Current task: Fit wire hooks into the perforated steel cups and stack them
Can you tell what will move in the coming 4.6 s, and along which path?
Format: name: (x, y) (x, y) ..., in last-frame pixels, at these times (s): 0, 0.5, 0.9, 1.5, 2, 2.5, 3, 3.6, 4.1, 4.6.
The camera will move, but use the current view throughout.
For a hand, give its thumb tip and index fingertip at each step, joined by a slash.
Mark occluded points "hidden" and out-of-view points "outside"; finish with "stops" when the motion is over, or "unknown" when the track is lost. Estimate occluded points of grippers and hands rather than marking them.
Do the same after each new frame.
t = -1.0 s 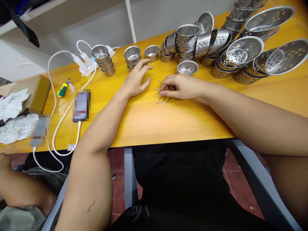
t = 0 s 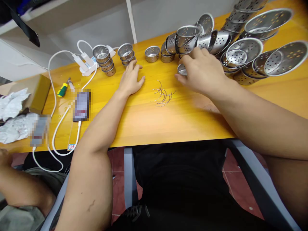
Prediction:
short stack of perforated steel cups: (127, 55) (127, 56) (127, 56) (127, 56) (127, 56) (127, 56) (127, 56) (127, 56) (127, 56) (129, 69)
perforated steel cup: (182, 69) (179, 70) (162, 73) (156, 76) (156, 76) (155, 75) (139, 63) (124, 55) (128, 58) (123, 55)
left hand: (144, 80)/(142, 69) (145, 79)/(144, 69) (162, 91)/(163, 64) (157, 89)/(160, 68) (155, 90)/(160, 70) (156, 89)/(159, 68) (147, 71)/(137, 52) (133, 61)/(120, 47) (138, 63)/(125, 53) (130, 55)/(120, 49)
right hand: (169, 75)/(174, 69) (177, 78)/(181, 77) (154, 87)/(150, 84) (153, 88)/(150, 78) (154, 84)/(154, 81) (155, 87)/(161, 82) (156, 91)/(162, 85) (158, 92)/(162, 87) stops

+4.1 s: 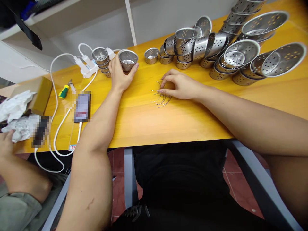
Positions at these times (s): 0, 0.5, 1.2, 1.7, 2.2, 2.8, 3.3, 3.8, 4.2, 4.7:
short stack of perforated steel cups: (128, 69) (129, 71) (129, 70) (127, 67) (126, 65) (122, 60) stops
perforated steel cup: (128, 60) (123, 57) (123, 58) (123, 57) (123, 56) (119, 50) stops
left hand: (138, 65)/(125, 55) (130, 57)/(120, 51) (128, 56)/(120, 52) (135, 60)/(125, 51) (141, 81)/(144, 80) (136, 77)/(138, 73) (138, 79)/(140, 75) (139, 79)/(140, 75) stops
right hand: (156, 94)/(161, 90) (157, 94)/(161, 90) (157, 95)/(161, 91) (157, 96)/(161, 91) (158, 96)/(161, 92) (158, 93)/(160, 88) (170, 74)/(179, 50) (167, 74)/(172, 53) (171, 73)/(176, 56) (170, 75)/(173, 58)

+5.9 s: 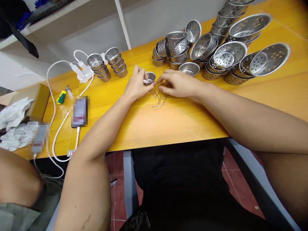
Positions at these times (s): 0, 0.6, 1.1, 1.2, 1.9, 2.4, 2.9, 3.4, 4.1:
perforated steel cup: (149, 79) (148, 79) (149, 77) (149, 77) (148, 76) (147, 75) (153, 81) (154, 83) (149, 76)
curved wire hook: hidden hidden hidden hidden (156, 89) (156, 88) (152, 84) (154, 81) (155, 74)
left hand: (152, 84)/(148, 79) (154, 84)/(143, 68) (154, 87)/(146, 68) (154, 87)/(146, 68) (153, 85)/(145, 67) (153, 82)/(144, 66) (160, 92)/(156, 72) (161, 95)/(156, 71) (147, 78)/(150, 73)
right hand: (158, 90)/(155, 86) (158, 101)/(155, 97) (159, 95)/(160, 97) (159, 95)/(159, 96) (158, 92)/(158, 92) (158, 92)/(157, 93) (148, 92)/(145, 84) (153, 80)/(149, 73) (155, 84)/(150, 80)

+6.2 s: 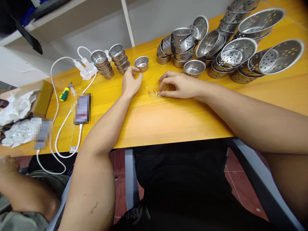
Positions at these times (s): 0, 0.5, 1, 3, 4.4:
perforated steel cup: (194, 68) (189, 68) (164, 67) (157, 74) (149, 77)
left hand: (141, 75)/(137, 72) (145, 80)/(144, 74) (159, 86)/(157, 67) (160, 84)/(161, 65) (157, 84)/(147, 74)
right hand: (158, 97)/(159, 92) (177, 76)/(181, 68) unknown

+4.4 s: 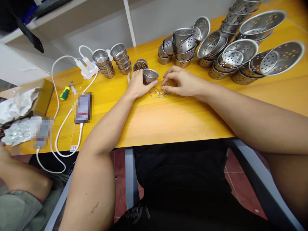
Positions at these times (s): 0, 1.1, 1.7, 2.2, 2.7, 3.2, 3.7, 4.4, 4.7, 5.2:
perforated steel cup: (140, 66) (144, 74) (146, 74) stops
perforated steel cup: (150, 76) (145, 67) (147, 67) (146, 67) (146, 68) (147, 67) (142, 66) stops
perforated steel cup: (184, 37) (184, 37) (181, 40) (181, 37) (182, 38) (180, 27) (158, 52) (159, 71) stops
left hand: (158, 84)/(148, 74) (153, 74)/(143, 66) (152, 75)/(145, 62) (151, 77)/(146, 65) (151, 77)/(146, 67) (152, 79)/(143, 61) (159, 77)/(142, 46) (164, 84)/(162, 59) (163, 85)/(161, 58) (163, 84)/(160, 61)
right hand: (159, 92)/(162, 87) (158, 93)/(162, 87) (170, 61)/(176, 34) (173, 58)/(172, 51) (174, 56)/(170, 46) (171, 62)/(165, 46) (159, 84)/(153, 72) (157, 90)/(153, 85) (157, 88)/(155, 78) (159, 85)/(155, 78)

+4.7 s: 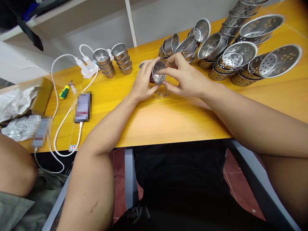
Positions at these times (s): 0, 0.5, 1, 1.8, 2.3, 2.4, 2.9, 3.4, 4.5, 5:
perforated steel cup: (149, 75) (149, 75) (149, 75) (149, 75) (156, 78) (156, 79) (157, 80) (156, 81) (146, 67) (142, 63)
perforated steel cup: (143, 65) (143, 65) (143, 65) (143, 65) (157, 70) (158, 70) (159, 70) (158, 73) (145, 61) (141, 58)
perforated steel cup: (158, 72) (159, 72) (160, 72) (135, 58) (145, 64) (147, 66) (149, 66) (151, 65) (144, 55) (139, 51)
left hand: (163, 85)/(162, 59) (163, 84)/(160, 62) (163, 86)/(161, 62) (143, 62)/(132, 48) (147, 68)/(145, 58) (148, 69)/(148, 62) (154, 71)/(151, 59) (157, 71)/(150, 60) (148, 71)/(146, 73) (148, 78)/(149, 75)
right hand: (158, 88)/(155, 79) (160, 85)/(156, 78) (161, 84)/(160, 79) (162, 86)/(160, 82) (157, 86)/(153, 72) (156, 81)/(153, 74) (155, 78)/(154, 74) (155, 81)/(155, 77) (170, 59)/(170, 48) (177, 55)/(174, 59)

